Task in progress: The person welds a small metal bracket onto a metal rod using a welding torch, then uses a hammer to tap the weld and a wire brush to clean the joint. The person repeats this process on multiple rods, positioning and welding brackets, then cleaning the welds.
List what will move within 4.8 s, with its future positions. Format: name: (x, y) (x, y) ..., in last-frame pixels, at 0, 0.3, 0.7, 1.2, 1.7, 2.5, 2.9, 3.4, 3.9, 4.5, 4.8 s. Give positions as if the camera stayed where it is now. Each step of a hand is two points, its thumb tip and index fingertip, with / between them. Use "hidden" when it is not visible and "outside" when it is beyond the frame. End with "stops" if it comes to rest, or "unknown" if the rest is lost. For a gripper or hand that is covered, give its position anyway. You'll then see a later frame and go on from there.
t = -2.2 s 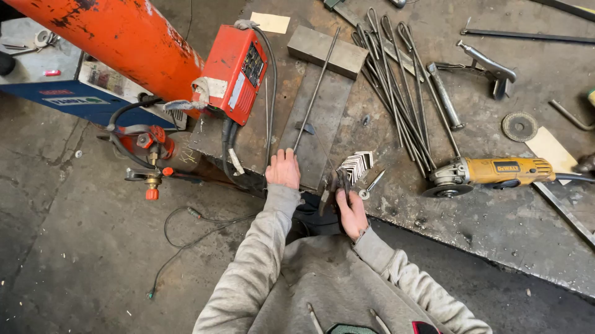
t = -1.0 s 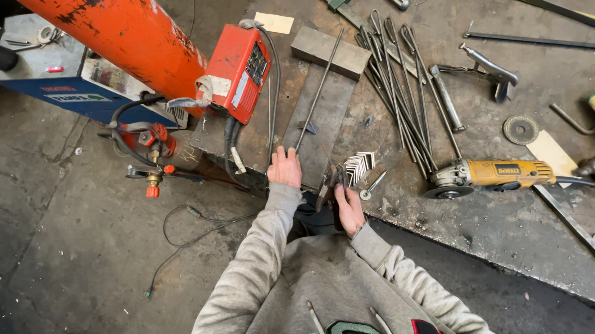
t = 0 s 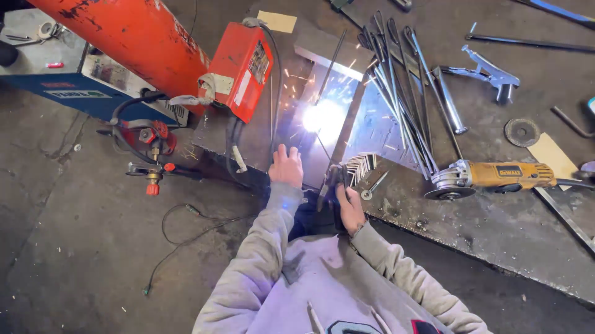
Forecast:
right hand: (339, 185)/(331, 197) (343, 190)/(345, 205) (349, 185)/(339, 195) (343, 185)/(333, 198) (341, 188)/(332, 198) (342, 186)/(334, 199) (340, 184)/(330, 196) (339, 183)/(331, 198) (342, 190)/(339, 191) (345, 183)/(337, 192) (342, 183)/(333, 194)

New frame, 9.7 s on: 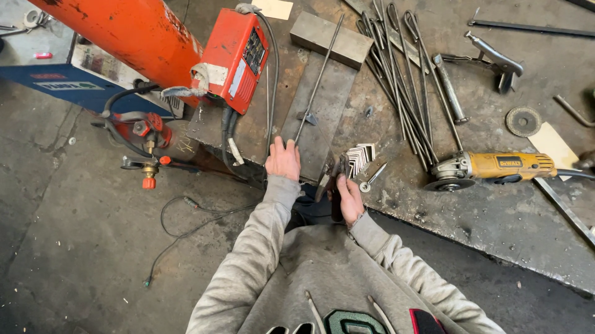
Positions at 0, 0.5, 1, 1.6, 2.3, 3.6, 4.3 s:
welding electrode holder: (335, 175) (334, 175) (334, 175) (338, 174) (340, 172) (371, 184) (380, 185)
looped metal rod with small bracket: (318, 81) (320, 81) (321, 79) (321, 80) (321, 80) (312, 86) (309, 90)
right hand: (342, 175)/(329, 186) (341, 174)/(329, 185) (341, 174)/(329, 183) (346, 177)/(337, 179) (346, 171)/(332, 183) (386, 175)/(365, 180) (401, 178)/(383, 181)

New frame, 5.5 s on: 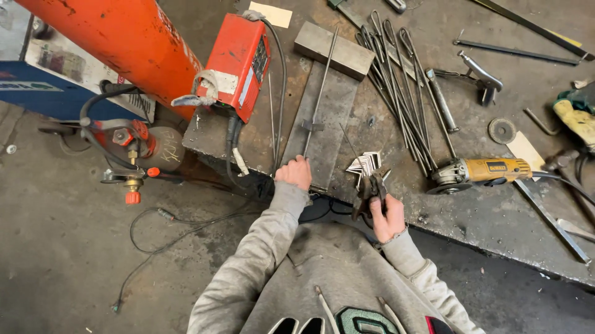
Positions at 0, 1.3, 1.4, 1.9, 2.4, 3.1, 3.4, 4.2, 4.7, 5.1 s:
welding electrode holder: (371, 194) (350, 189) (345, 190) (338, 187) (337, 186) (338, 185) (337, 184) (344, 178) (356, 172) (368, 190)
looped metal rod with small bracket: (318, 101) (322, 99) (322, 100) (321, 98) (322, 99) (321, 100) (327, 83) (323, 99) stops
left hand: (308, 160)/(300, 165) (307, 164)/(300, 169) (309, 165)/(301, 169) (308, 166)/(302, 170) (308, 166)/(303, 170) (308, 168)/(302, 172) (305, 187)/(306, 181) (311, 168)/(305, 170) (310, 163)/(305, 165) (312, 163)/(304, 167)
right hand: (372, 198)/(374, 201) (348, 204)/(361, 185) (343, 205)/(359, 189) (336, 200)/(354, 186) (335, 198)/(353, 184) (336, 198)/(354, 185) (338, 198)/(352, 180) (344, 187)/(351, 178) (350, 181)/(370, 164) (367, 200)/(378, 182)

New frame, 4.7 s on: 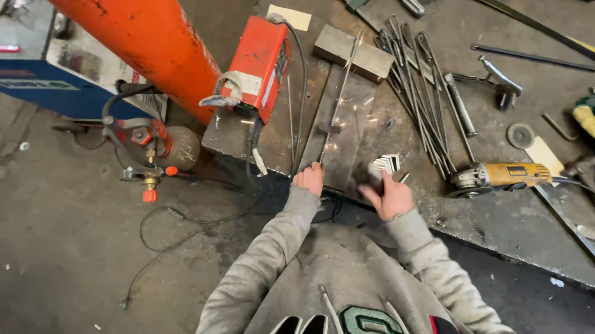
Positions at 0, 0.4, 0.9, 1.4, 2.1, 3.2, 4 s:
welding electrode holder: (368, 178) (382, 196) (370, 174) (378, 170) (380, 172) (348, 196) (346, 195)
right hand: (362, 188)/(381, 171) (381, 206)/(392, 188) (365, 180)/(381, 174) (372, 176)/(390, 172) (377, 182)/(395, 173) (348, 209)/(366, 194) (346, 208)/(365, 194)

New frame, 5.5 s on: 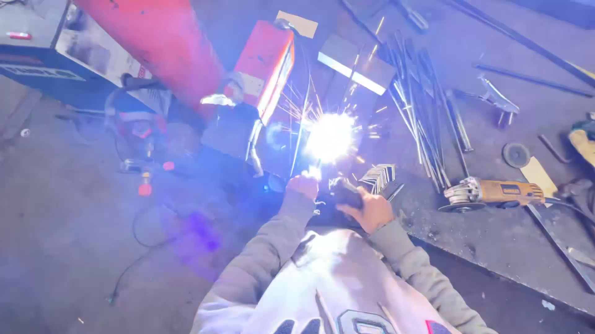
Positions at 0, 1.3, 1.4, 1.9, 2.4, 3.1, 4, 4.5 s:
welding electrode holder: (345, 194) (370, 198) (370, 198) (378, 201) (364, 206) (362, 199) (361, 194) (359, 195)
looped metal rod with small bracket: (345, 97) (340, 110) (340, 109) (340, 103) (378, 96) stops
left hand: (312, 180)/(311, 181) (324, 171)/(315, 179) (325, 172)/(316, 181) (323, 171)/(311, 176) (356, 238)/(362, 217) (351, 179)/(337, 130) (370, 181)/(371, 117) (369, 168)/(382, 136)
right hand: (338, 208)/(357, 192) (360, 207)/(374, 192) (360, 208)/(375, 192) (377, 211)/(382, 193) (353, 220)/(363, 200) (355, 203)/(373, 198) (351, 198)/(366, 201) (348, 200)/(367, 194)

